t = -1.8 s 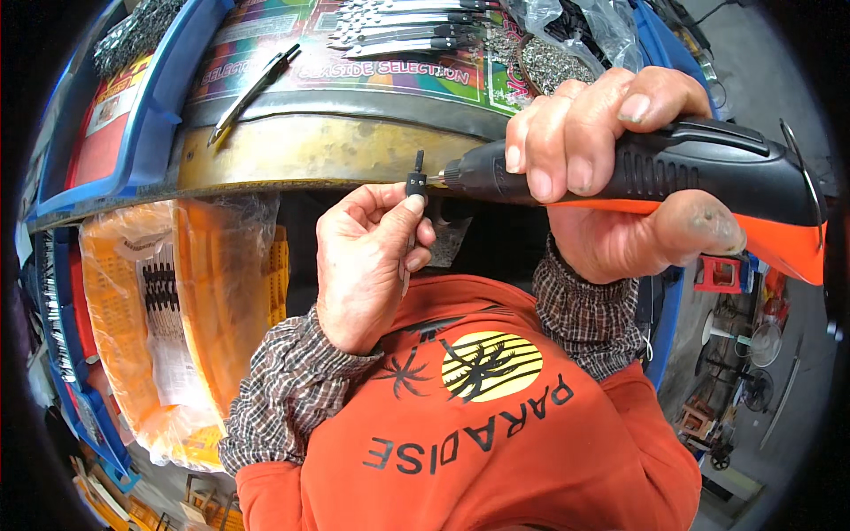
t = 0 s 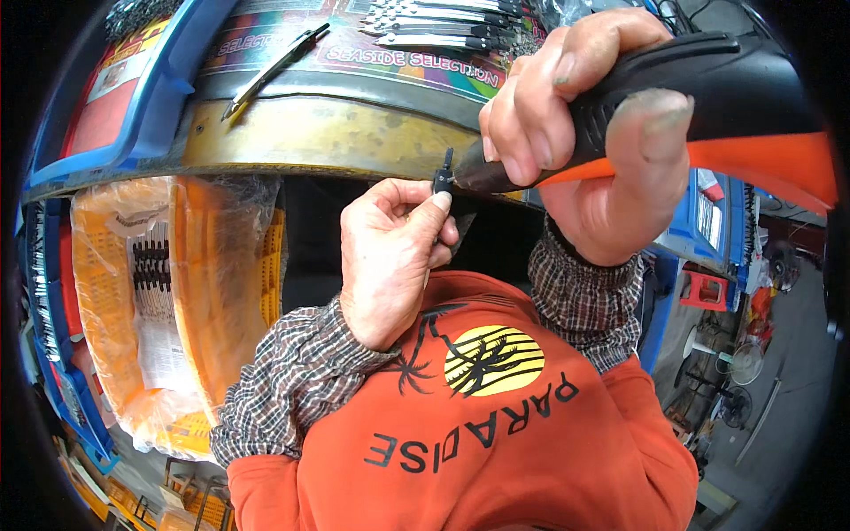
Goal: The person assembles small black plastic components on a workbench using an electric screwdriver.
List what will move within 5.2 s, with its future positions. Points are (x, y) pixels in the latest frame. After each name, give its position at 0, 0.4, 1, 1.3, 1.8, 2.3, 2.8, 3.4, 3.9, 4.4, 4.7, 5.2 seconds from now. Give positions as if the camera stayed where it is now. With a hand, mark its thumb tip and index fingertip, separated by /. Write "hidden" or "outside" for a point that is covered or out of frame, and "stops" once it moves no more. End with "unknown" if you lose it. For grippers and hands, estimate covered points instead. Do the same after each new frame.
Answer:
black and orange electric screwdriver: (637, 122) (647, 130) (656, 155) (648, 151) (638, 131) (643, 127) (677, 163) (704, 175) (702, 172) (708, 166) (701, 164) (697, 140)
silver drawing compass with black head: (442, 186) (443, 185) (443, 184) (443, 184) (443, 184) (442, 183) (438, 185) (311, 76) (297, 76) (283, 77) stops
left hand: (445, 195)/(443, 193) (447, 193)/(445, 192) (446, 190)/(444, 193) (450, 193)/(443, 192) (447, 195)/(443, 195) (450, 191)/(443, 190) (440, 196)/(438, 187) (293, 94)/(294, 78) (325, 41)/(342, 30) (443, 39)/(451, 31) (440, 37)/(442, 30) (439, 35)/(439, 26)
right hand: (676, 137)/(614, 32) (738, 166)/(573, 63) (720, 225)/(594, 54) (757, 261)/(579, 56) (606, 156)/(600, 38) (559, 146)/(582, 51) (755, 256)/(654, 88) (721, 204)/(653, 105) (659, 154)/(659, 116) (701, 171)/(650, 110) (663, 144)/(660, 112) (695, 134)/(655, 85)

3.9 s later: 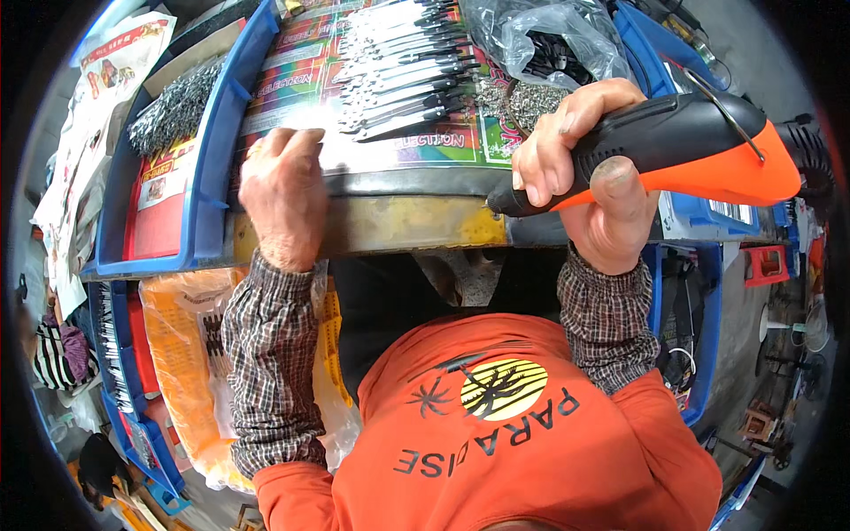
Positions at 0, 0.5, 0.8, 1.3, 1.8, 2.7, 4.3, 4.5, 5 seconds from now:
black and orange electric screwdriver: (644, 154) (652, 143) (651, 143) (632, 119) (595, 99) (604, 108) (625, 127) (627, 127) (630, 132)
silver drawing compass with black head: hidden hidden hidden (395, 105) (379, 100) (440, 172) (451, 171) stops
left hand: (310, 146)/(320, 133) (409, 109)/(412, 99) (407, 108)/(406, 101) (400, 109)/(395, 102) (383, 111)/(381, 97) (428, 184)/(438, 168) (439, 185)/(451, 162) stops
right hand: (578, 161)/(577, 116) (626, 158)/(577, 110) (589, 145)/(588, 107) (617, 115)/(571, 81) (568, 79)/(546, 55) (629, 84)/(577, 61) (684, 129)/(597, 75) (697, 132)/(609, 75) unknown

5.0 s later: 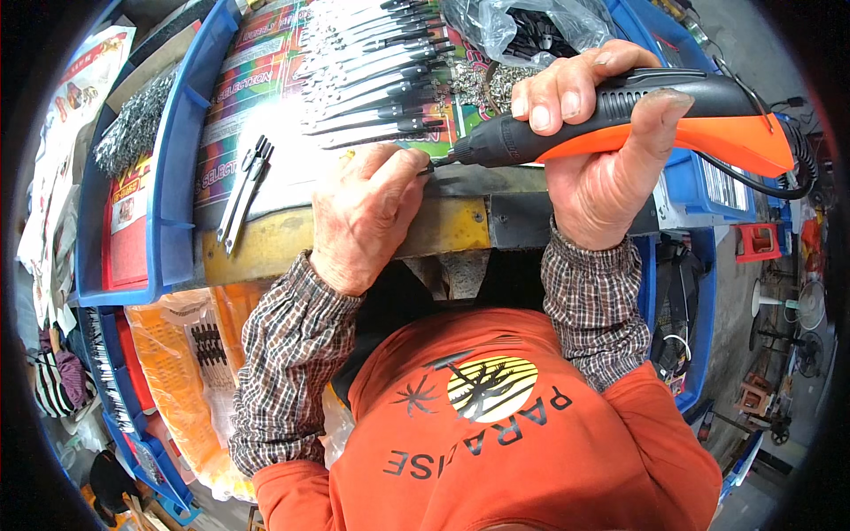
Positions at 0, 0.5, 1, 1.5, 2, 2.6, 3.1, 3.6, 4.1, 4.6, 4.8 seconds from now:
black and orange electric screwdriver: (624, 122) (627, 128) (633, 134) (623, 162) (607, 201) (565, 238) (540, 251) (517, 219) (500, 219) (466, 222) (471, 201)
silver drawing compass with black head: (426, 167) (428, 169) (426, 168) (386, 181) (380, 257) (399, 268) (403, 259) (404, 244) (406, 242) (406, 241) (411, 238)
left hand: (413, 182)/(423, 160) (414, 180)/(423, 159) (415, 182)/(421, 164) (388, 197)/(386, 176) (380, 269)/(389, 252) (401, 268)/(411, 258) (405, 258)/(411, 254) (406, 247)/(411, 244) (407, 248)/(411, 247) (408, 245)/(411, 244) (416, 244)/(420, 243)

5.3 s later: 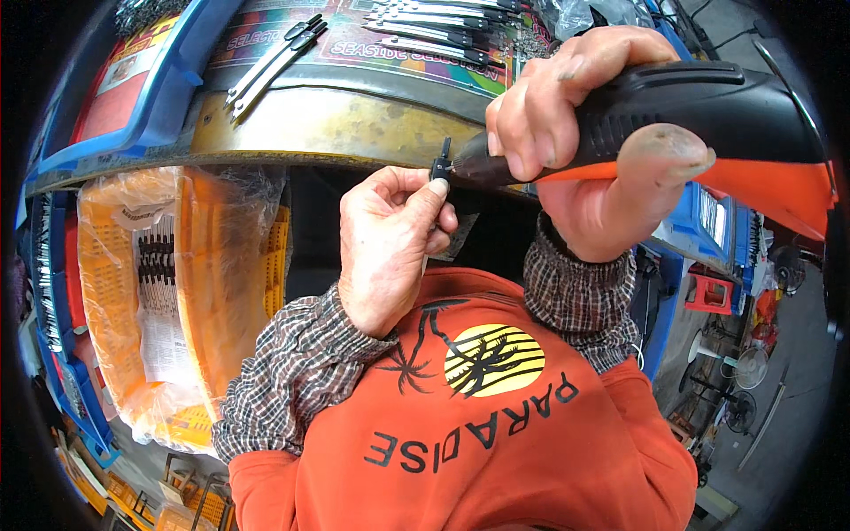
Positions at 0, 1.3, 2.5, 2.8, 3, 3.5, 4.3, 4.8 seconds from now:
black and orange electric screwdriver: (643, 133) hidden (681, 165) (689, 163) (692, 161) (698, 167) (681, 125) (662, 99)
silver drawing compass with black head: (440, 173) (438, 174) (287, 58) (295, 59) (275, 79) stops
silver drawing compass with black head: (441, 48) (441, 48) (441, 48) (441, 48) (441, 48) (485, 75) (464, 43) (464, 83)
left hand: (441, 182)/(442, 184) (444, 182)/(442, 185) (263, 50)/(265, 35) (261, 48)/(274, 30) (368, 54)/(385, 40) (454, 70)/(463, 63) (447, 60)/(455, 35) (436, 98)/(449, 80)

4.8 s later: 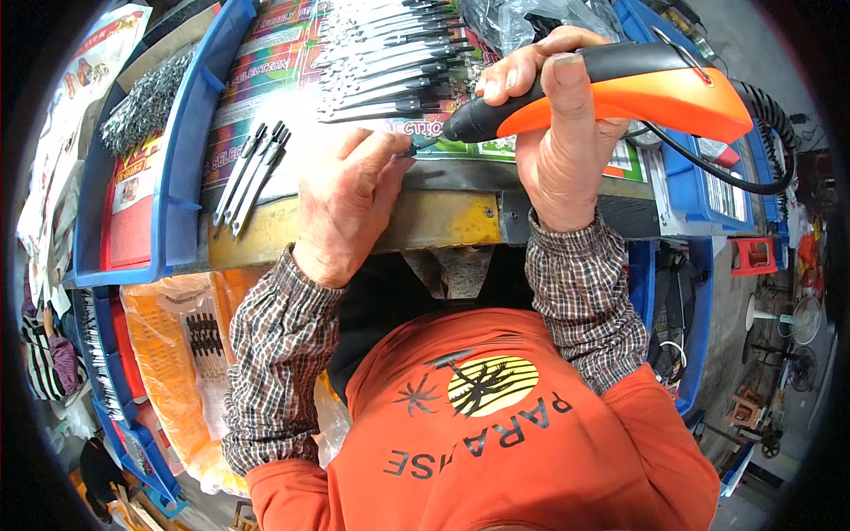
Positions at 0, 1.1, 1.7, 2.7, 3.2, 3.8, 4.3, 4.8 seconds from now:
black and orange electric screwdriver: (600, 93) (640, 151) (637, 145) (644, 154) (643, 153) (638, 153) (642, 166) (626, 186)
silver drawing compass with black head: (405, 151) (432, 185) (438, 178) (424, 184) (419, 183) (433, 180) (424, 187) (386, 211)
left hand: (399, 162)/(403, 143) (421, 200)/(416, 193) (417, 192)/(430, 167) (412, 201)/(432, 176) (412, 198)/(433, 175) (413, 193)/(427, 166) (418, 195)/(423, 174) (388, 219)/(388, 199)
right hand: (566, 66)/(549, 45) (733, 176)/(631, 86) (726, 171)/(620, 82) (733, 172)/(642, 87) (726, 160)/(636, 90) (720, 155)/(630, 93) (741, 182)/(647, 99) (741, 232)/(620, 112)

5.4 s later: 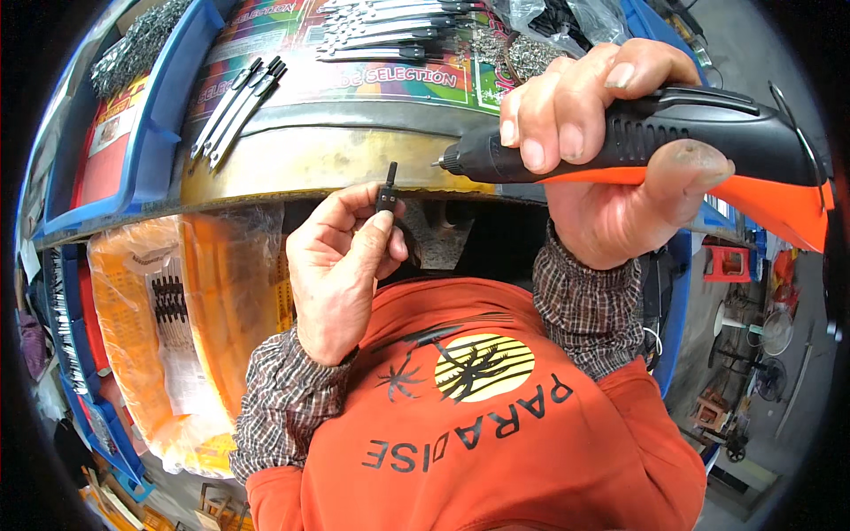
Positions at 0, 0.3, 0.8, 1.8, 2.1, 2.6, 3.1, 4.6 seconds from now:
black and orange electric screwdriver: (640, 145) (634, 149) (627, 150) (620, 149) (619, 149) (616, 148) (610, 146) (564, 131)
silver drawing compass with black head: (385, 203) (397, 206) (408, 200) (414, 204) (415, 204) (416, 195) (417, 192) (417, 187)
left hand: (389, 215)/(394, 197) (398, 210)/(400, 199) (408, 201)/(412, 196) (416, 208)/(422, 200) (417, 209)/(422, 197) (419, 200)/(423, 195) stops
right hand: (742, 232)/(628, 77) (736, 244)/(619, 76) (728, 255)/(611, 79) (730, 248)/(608, 86) unknown

